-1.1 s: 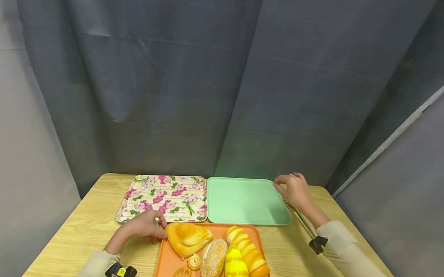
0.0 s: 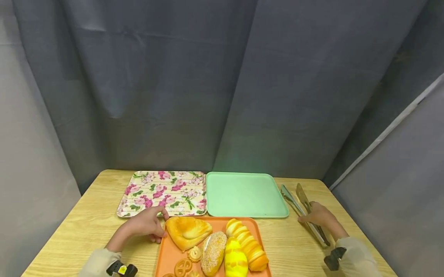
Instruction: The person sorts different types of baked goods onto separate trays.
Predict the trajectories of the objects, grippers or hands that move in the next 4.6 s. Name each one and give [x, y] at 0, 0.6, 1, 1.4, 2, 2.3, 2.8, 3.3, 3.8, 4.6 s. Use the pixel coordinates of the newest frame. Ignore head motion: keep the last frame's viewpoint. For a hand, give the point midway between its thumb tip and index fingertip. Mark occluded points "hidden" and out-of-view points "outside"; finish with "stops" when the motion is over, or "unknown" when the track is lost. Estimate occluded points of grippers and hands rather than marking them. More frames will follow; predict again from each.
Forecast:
metal tongs: [305, 213] [302, 190] [266, 177] [232, 192] [216, 214] [217, 214] [216, 213] [216, 214] [217, 212] [232, 190]
triangular golden pastry: [187, 232] [187, 232] [187, 232] [187, 232] [187, 232] [187, 232] [188, 231] [188, 231] [188, 230] [203, 201]
right hand: [307, 210] [311, 193] [278, 181] [246, 195] [229, 211] [228, 212] [228, 211] [229, 212] [229, 210] [245, 188]

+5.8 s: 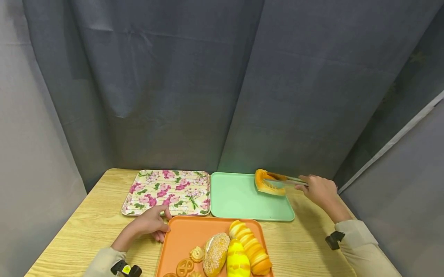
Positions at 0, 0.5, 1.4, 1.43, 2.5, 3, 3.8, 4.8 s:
metal tongs: [289, 182] [289, 184] [291, 184] [291, 184] [248, 198] [233, 227] [231, 227] [233, 203]
oval sesame bun: [216, 254] [216, 254] [216, 254] [216, 254] [216, 254] [216, 254] [216, 255] [211, 222]
right hand: [301, 181] [300, 185] [301, 186] [301, 186] [265, 196] [251, 218] [244, 219] [247, 198]

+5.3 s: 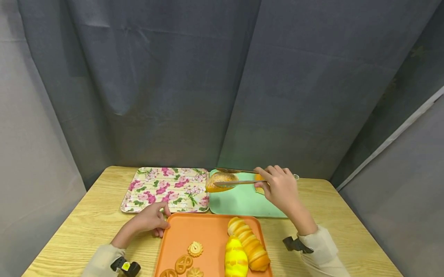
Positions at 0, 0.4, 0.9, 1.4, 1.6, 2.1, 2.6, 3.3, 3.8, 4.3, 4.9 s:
metal tongs: [251, 177] [257, 172] [260, 174] [261, 176] [261, 176] [260, 176] [262, 177] [265, 180] [266, 200] [268, 215] [258, 218]
oval sesame bun: [221, 182] [233, 171] [239, 173] stops
right hand: [259, 176] [265, 171] [268, 175] [271, 177] [269, 176] [269, 178] [270, 178] [275, 180] [284, 197] [287, 213] [281, 216]

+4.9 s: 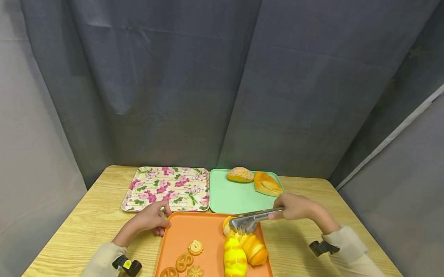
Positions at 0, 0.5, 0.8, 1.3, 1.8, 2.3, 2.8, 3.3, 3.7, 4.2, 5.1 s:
metal tongs: [258, 217] [258, 213] [259, 203] [256, 179] [249, 174] [242, 178] [240, 179] [238, 180] [237, 180] [238, 181] [245, 182]
long striped bread loaf: [246, 240] [244, 235] [244, 223] [234, 190] [226, 181] [223, 185] [221, 186] stops
right hand: [281, 215] [283, 210] [282, 204] [273, 187] [263, 185] [260, 186] [258, 187] [254, 190] [252, 191] [252, 191] [262, 189]

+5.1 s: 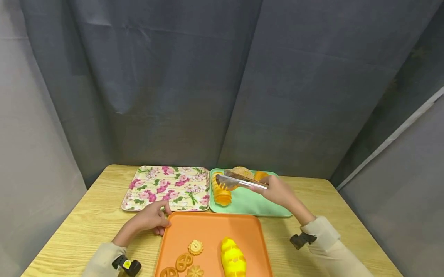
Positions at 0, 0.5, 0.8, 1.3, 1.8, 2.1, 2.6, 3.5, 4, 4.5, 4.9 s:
metal tongs: [245, 182] [252, 215] [253, 228] [246, 231] [248, 212] [257, 191] [268, 181] [265, 181] [262, 182] [257, 182] [257, 182]
bright yellow croissant: [233, 259] [233, 259] [233, 259] [232, 259] [228, 241] [234, 211] [245, 196] stops
right hand: [262, 189] [276, 215] [275, 225] [267, 229] [271, 214] [275, 198] [281, 183] [280, 187] [276, 189] stops

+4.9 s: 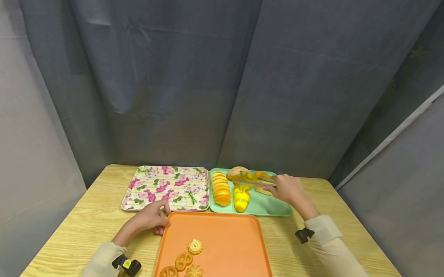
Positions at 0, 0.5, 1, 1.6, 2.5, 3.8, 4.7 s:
metal tongs: [257, 182] [258, 176] [241, 180] [227, 201] [218, 228] [218, 223] [224, 175]
round swirl cookie: [196, 246] [196, 246] [196, 246] [196, 246] [196, 246] [196, 238] [207, 173]
right hand: [273, 186] [272, 178] [258, 186] [242, 204] [232, 224] [233, 218] [238, 179]

